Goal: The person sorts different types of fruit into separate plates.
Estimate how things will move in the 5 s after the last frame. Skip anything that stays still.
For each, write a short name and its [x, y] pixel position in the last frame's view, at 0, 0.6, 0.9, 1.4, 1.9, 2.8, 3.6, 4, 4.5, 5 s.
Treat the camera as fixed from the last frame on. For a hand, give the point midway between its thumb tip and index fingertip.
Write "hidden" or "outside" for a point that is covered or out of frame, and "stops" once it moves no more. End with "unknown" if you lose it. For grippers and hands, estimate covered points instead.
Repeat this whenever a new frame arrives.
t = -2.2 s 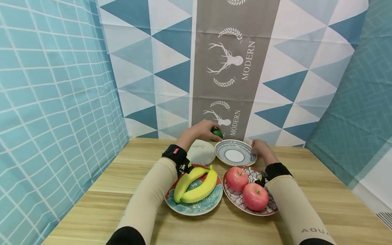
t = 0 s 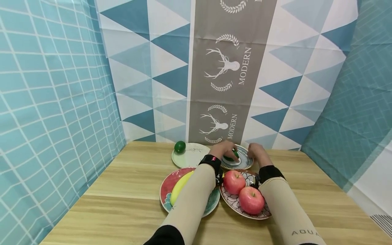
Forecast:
green lime: [180, 147] [180, 147] [180, 147] hidden hidden [180, 149] hidden hidden [219, 144] [221, 147]
left hand: [235, 157] [226, 152] [215, 146] [196, 145] [184, 147] [181, 150] [200, 145] [211, 145] [219, 148] [222, 152]

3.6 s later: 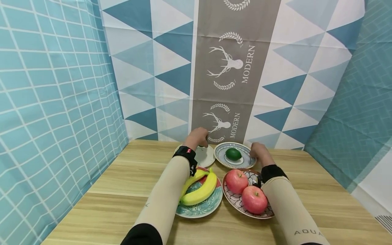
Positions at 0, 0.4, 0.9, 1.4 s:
left hand: [202, 144] [213, 144] [222, 147] [225, 151]

